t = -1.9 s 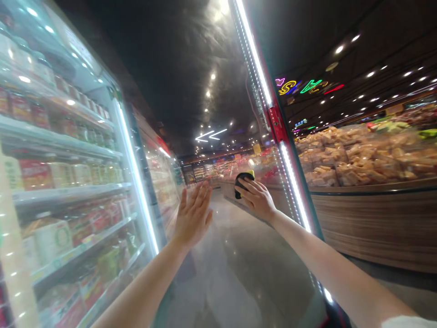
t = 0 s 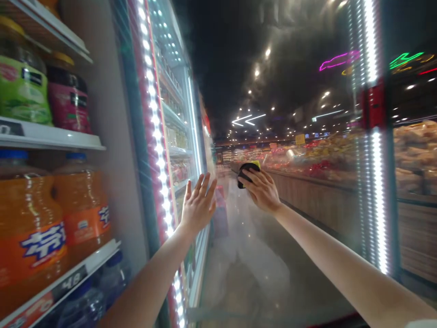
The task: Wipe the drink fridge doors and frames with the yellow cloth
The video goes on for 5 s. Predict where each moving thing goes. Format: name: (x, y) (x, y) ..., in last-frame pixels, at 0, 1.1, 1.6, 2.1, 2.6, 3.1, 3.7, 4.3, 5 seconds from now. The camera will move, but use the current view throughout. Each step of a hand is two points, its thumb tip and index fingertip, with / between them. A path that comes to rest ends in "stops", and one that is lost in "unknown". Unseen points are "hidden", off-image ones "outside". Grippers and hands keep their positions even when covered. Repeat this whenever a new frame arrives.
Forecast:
yellow and black cloth: (249, 174) (203, 172) (190, 174) (182, 185) (208, 196) (224, 201) (234, 195) (271, 173) (286, 191)
left hand: (213, 200)/(217, 179) (183, 215)/(184, 192) (174, 232)/(174, 209) (169, 244)/(171, 219) (180, 241)/(175, 217) (191, 233)/(189, 212) (216, 221)/(215, 202) (232, 214)/(234, 195) (263, 211)/(267, 191)
right hand: (246, 186)/(237, 178) (201, 184)/(192, 173) (187, 186)/(179, 181) (177, 201)/(169, 196) (204, 213)/(196, 204) (219, 215)/(209, 205) (234, 207)/(223, 197) (268, 188)/(260, 174) (282, 202)/(274, 189)

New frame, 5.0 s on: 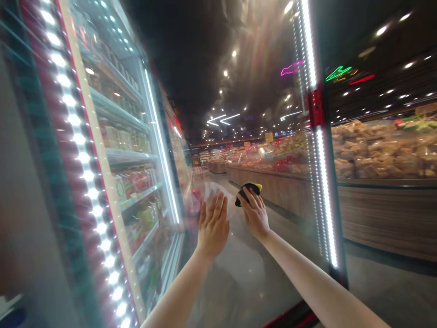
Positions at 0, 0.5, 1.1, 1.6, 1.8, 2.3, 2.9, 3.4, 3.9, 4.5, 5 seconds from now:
yellow and black cloth: (249, 194) (259, 186) (270, 166) (282, 168) (300, 179) (308, 176) (312, 176) (316, 190) (318, 200) (310, 185) (296, 191)
left hand: (226, 219)/(227, 198) (243, 212)/(245, 192) (255, 202)/(257, 184) (261, 201)/(266, 182) (264, 201)/(268, 183) (273, 199)/(280, 182) (280, 200)/(288, 183) (284, 207)/(292, 190) (283, 212)/(291, 194) (274, 217)/(277, 199) (262, 222)/(264, 203)
right hand: (246, 205)/(237, 193) (257, 196)/(249, 184) (267, 177)/(259, 167) (279, 179)/(272, 168) (295, 180)/(293, 169) (304, 174)/(305, 165) (309, 174)/(308, 165) (312, 189)/(311, 180) (314, 199)/(311, 189) (305, 189)/(306, 178) (289, 201)/(289, 189)

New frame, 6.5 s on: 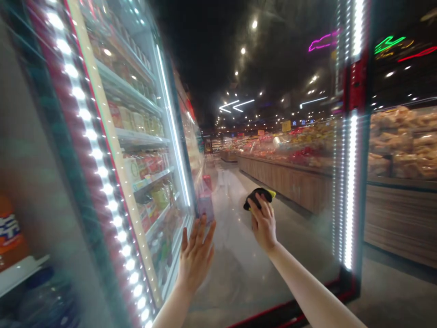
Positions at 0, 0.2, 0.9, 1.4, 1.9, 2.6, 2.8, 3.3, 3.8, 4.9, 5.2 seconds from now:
yellow and black cloth: (259, 199) (257, 213) (217, 219) (196, 233) (171, 251) (160, 258) (159, 254) (161, 271) (183, 277) (236, 236) (241, 240)
left hand: (212, 243)/(214, 222) (205, 246)/(204, 227) (181, 260)/(176, 240) (159, 269)/(155, 248) (140, 290)/(144, 263) (130, 310)/(135, 279) (128, 313)/(134, 282) outside/(127, 297) (151, 326)/(151, 291) (205, 284)/(205, 261) (217, 274)/(219, 253)
right hand: (255, 212)/(248, 199) (257, 224)/(244, 214) (217, 236)/(205, 222) (192, 249)/(177, 238) (166, 268)/(149, 263) (149, 281)/(134, 275) (150, 275)/(134, 267) (152, 292)/(133, 285) (175, 295)/(161, 285) (236, 254)/(223, 244) (242, 255)/(229, 244)

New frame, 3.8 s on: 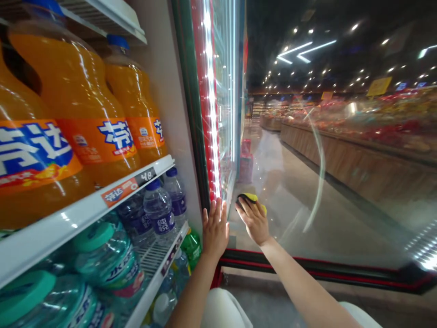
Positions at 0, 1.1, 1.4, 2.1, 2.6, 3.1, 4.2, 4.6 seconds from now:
yellow and black cloth: (250, 202) (303, 188) (304, 193) (353, 210) (362, 205) (383, 193) (420, 214) outside
left hand: (224, 223)/(226, 202) (266, 214)/(273, 196) (276, 211)/(287, 195) (308, 210)/(326, 197) (330, 214)/(351, 204) (340, 213)/(362, 202) (364, 209)/(398, 202) (367, 209)/(403, 205)
right hand: (243, 212)/(233, 201) (298, 202)/(289, 190) (302, 206)/(293, 192) (346, 210)/(356, 197) (355, 208)/(362, 194) (371, 200)/(372, 185) (431, 210)/outside outside

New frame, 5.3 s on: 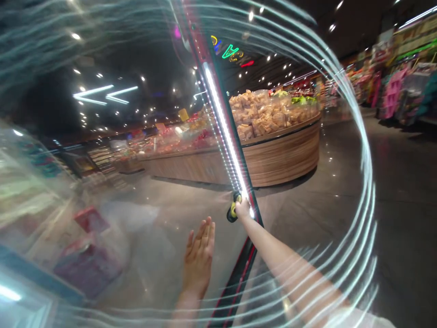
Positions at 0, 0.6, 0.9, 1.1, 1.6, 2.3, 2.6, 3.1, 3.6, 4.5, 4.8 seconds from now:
yellow and black cloth: (234, 207) (232, 206) (235, 213) (213, 222) (193, 256) (195, 267) (166, 317) outside outside outside outside
left hand: (205, 248)/(213, 226) (200, 269)/(207, 243) (191, 298)/(190, 275) (181, 323)/(175, 303) outside outside outside outside outside unknown
right hand: (237, 197)/(236, 188) (232, 207)/(237, 194) (231, 216)/(232, 201) (214, 237)/(212, 221) (199, 273)/(188, 261) (189, 289)/(181, 275) outside outside outside unknown

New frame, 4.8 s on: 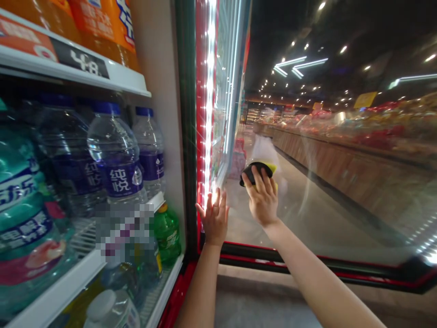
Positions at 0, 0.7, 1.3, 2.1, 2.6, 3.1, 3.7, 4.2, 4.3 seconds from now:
yellow and black cloth: (258, 175) (235, 198) (228, 194) (236, 221) (260, 207) (281, 202) (301, 221) (318, 220) (333, 212)
left hand: (225, 207)/(225, 192) (212, 216)/(216, 200) (204, 232)/(207, 214) (208, 249)/(213, 230) (226, 230)/(234, 214) (249, 220)/(259, 205) (274, 220)/(289, 208) (294, 225)/(313, 213) (296, 226)/(316, 214)
right hand: (253, 192)/(244, 178) (229, 209)/(216, 202) (221, 212)/(209, 204) (232, 233)/(223, 227) (257, 223)/(246, 215) (274, 218)/(266, 208) (298, 229)/(288, 220) (319, 230)/(306, 218) (328, 224)/(320, 210)

